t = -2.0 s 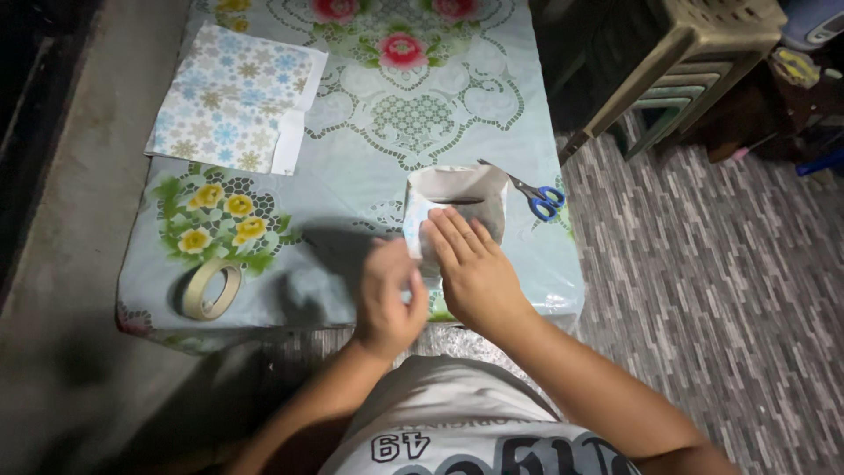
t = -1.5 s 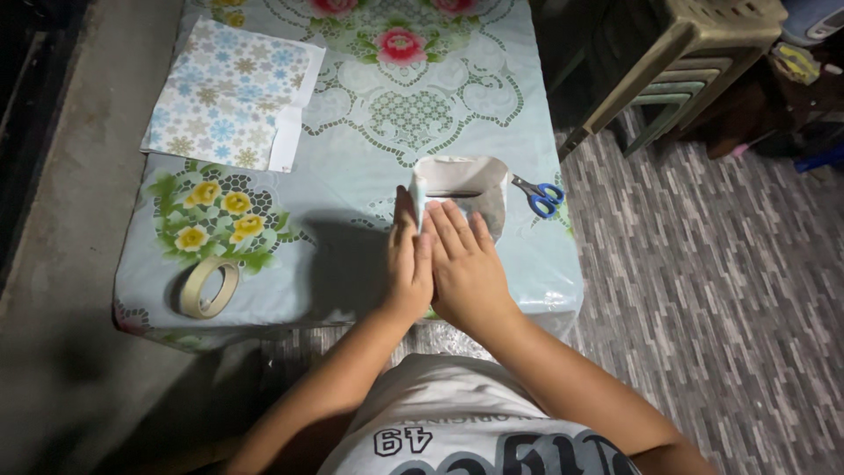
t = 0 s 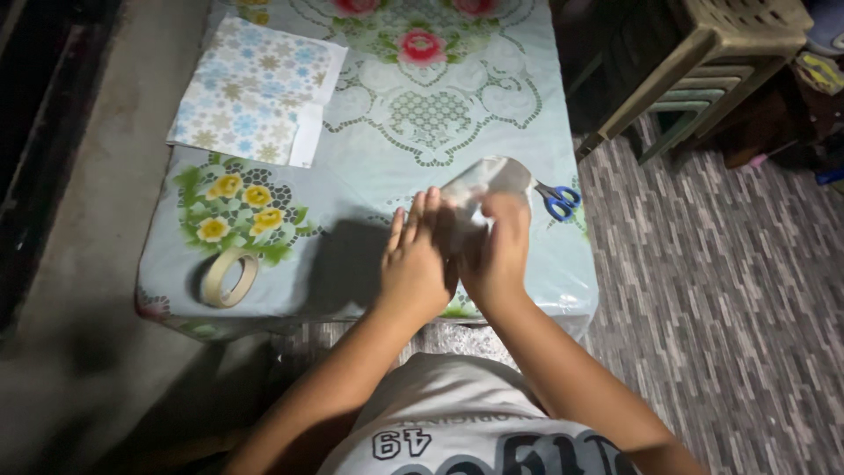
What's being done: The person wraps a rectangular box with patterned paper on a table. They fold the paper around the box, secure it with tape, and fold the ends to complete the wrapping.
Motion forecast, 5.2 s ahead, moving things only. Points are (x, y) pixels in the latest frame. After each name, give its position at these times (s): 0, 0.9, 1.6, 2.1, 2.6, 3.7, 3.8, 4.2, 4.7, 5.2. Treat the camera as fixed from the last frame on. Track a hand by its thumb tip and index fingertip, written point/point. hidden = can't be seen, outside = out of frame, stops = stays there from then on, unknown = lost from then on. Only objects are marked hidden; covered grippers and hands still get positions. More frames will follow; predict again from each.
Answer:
box wrapped in snowflake paper: (475, 214) (469, 214) (464, 213) (468, 216) (464, 215) (458, 211) (456, 211) (459, 212) (469, 222) (467, 221)
left hand: (456, 251)/(442, 198) (448, 256)/(442, 211) (460, 272)/(461, 219) (469, 266)/(452, 209) (456, 237)/(425, 195) (455, 219)/(460, 198) (457, 215)/(460, 197) (457, 218)/(462, 207) (480, 191)/(495, 167) (506, 204)/(499, 193)
right hand: (461, 223)/(483, 186) (486, 255)/(496, 227) (483, 229)/(484, 212) (503, 207)/(513, 185) (498, 218)/(504, 190) (477, 226)/(471, 203) (480, 227)/(473, 202) (494, 219)/(492, 202) (507, 214)/(519, 199) (503, 216)/(523, 196)

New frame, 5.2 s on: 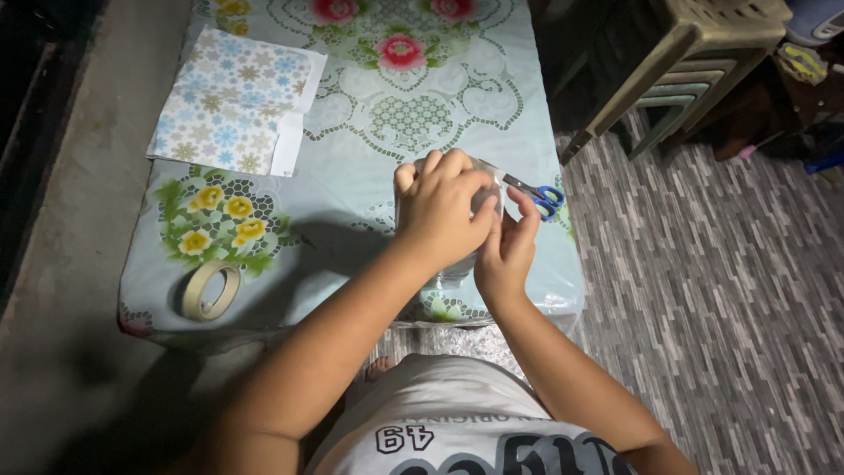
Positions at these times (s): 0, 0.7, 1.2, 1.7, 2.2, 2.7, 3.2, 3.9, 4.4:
box wrapped in snowflake paper: (456, 222) (449, 220) (441, 219) (439, 220) (443, 215) (442, 219) (445, 230) stops
left hand: (493, 204)/(485, 193) (450, 226)/(411, 158) (438, 213)/(376, 162) (418, 216)/(377, 170) (431, 207)/(393, 171) (427, 216)/(389, 178) stops
right hand: (492, 215)/(511, 195) (477, 218)/(480, 199) (479, 225)/(465, 208) (457, 236)/(457, 215) (451, 263)/(438, 230) (450, 267)/(454, 229) (585, 274)/(587, 272) (550, 322)/(553, 323) (550, 319)/(541, 317)

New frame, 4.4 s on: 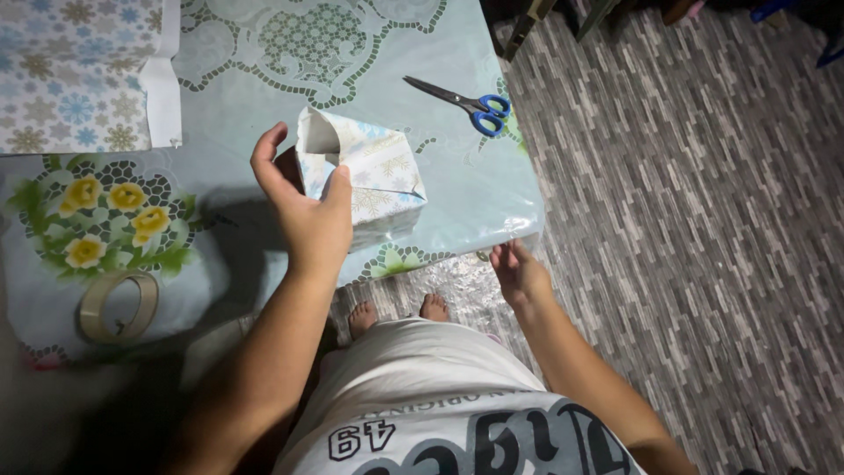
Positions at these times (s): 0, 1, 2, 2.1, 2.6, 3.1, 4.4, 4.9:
right hand: (516, 238)/(508, 237) (509, 226)/(506, 218) (515, 224)/(512, 218) (518, 225)/(513, 221) (523, 269)/(521, 265) (526, 300)/(516, 301) (386, 176)/(415, 127) (362, 189)/(391, 122)

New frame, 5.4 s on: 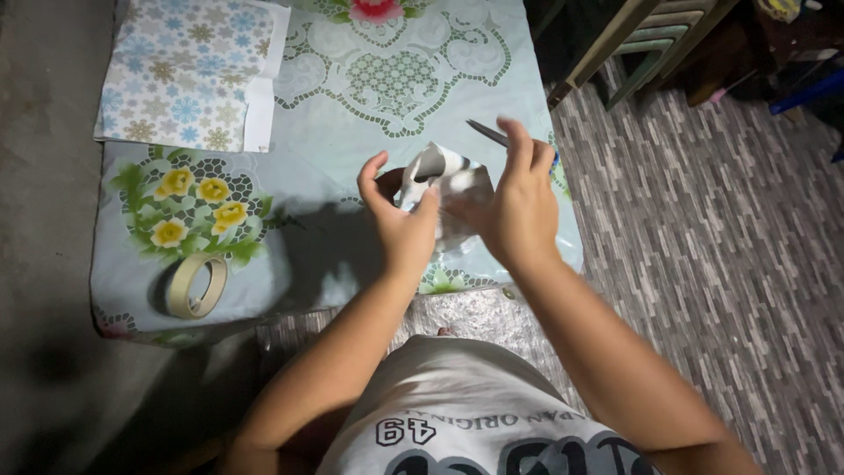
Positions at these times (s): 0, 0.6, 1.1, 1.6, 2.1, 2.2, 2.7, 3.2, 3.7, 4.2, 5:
box wrapped in snowflake paper: (444, 199) (444, 199) (444, 196) (440, 193) (431, 184) (425, 183) (421, 182) (418, 177) (417, 178) (421, 181) (426, 182)
left hand: (432, 192)/(385, 157) (429, 191)/(381, 155) (429, 191)/(379, 154) (428, 189)/(379, 151) (412, 207)/(406, 228) (406, 199)/(405, 229) (393, 198)/(393, 195) (388, 193)/(392, 212) (388, 196)/(395, 214) (396, 199)/(393, 193) (395, 198)/(376, 158)
right hand: (458, 196)/(510, 126) (498, 227)/(456, 195) (498, 244)/(451, 205) (476, 262)/(434, 245) (462, 244)/(436, 190) (453, 242)/(427, 185) (456, 212)/(446, 170) (457, 218)/(465, 188) (457, 216)/(452, 211) (424, 243)/(409, 183) (416, 244)/(402, 165)

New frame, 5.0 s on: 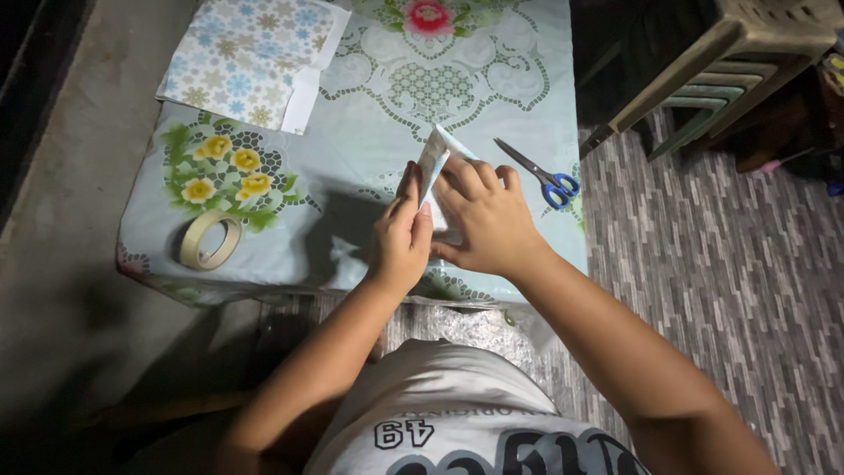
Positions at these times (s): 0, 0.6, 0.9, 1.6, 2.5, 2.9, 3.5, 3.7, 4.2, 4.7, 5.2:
box wrapped in snowflake paper: (455, 195) (454, 202) (460, 206) (460, 209) (461, 209) (462, 207) (458, 213) (456, 208) (461, 210) (466, 216) (469, 209)
left hand: (423, 206)/(412, 166) (421, 215)/(409, 173) (423, 219)/(411, 177) (423, 224)/(412, 181) (442, 227)/(435, 193) (433, 233)/(438, 196) (439, 236)/(428, 218) (438, 235)/(427, 219) (441, 239)/(439, 222) (443, 239)/(441, 228) (449, 245)/(444, 221)
right hand: (435, 252)/(436, 176) (451, 173)/(458, 140) (454, 165)/(450, 143) (460, 150)/(444, 140) (482, 151)/(455, 141) (452, 250)/(440, 215) (479, 247)/(462, 193) (479, 266)/(465, 204) (491, 265)/(472, 206) (503, 248)/(486, 193) (550, 224)/(534, 174)

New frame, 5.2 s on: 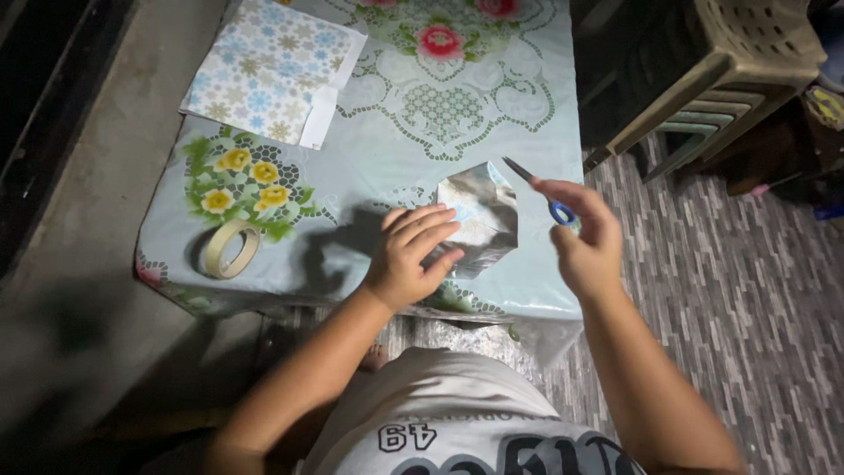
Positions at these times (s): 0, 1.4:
box wrapped in snowflake paper: (475, 222) (491, 241)
roll of tape: (231, 249) (244, 289)
left hand: (459, 252)/(455, 228) (253, 313)/(252, 306)
right hand: (555, 237)/(542, 188) (270, 261)/(276, 279)

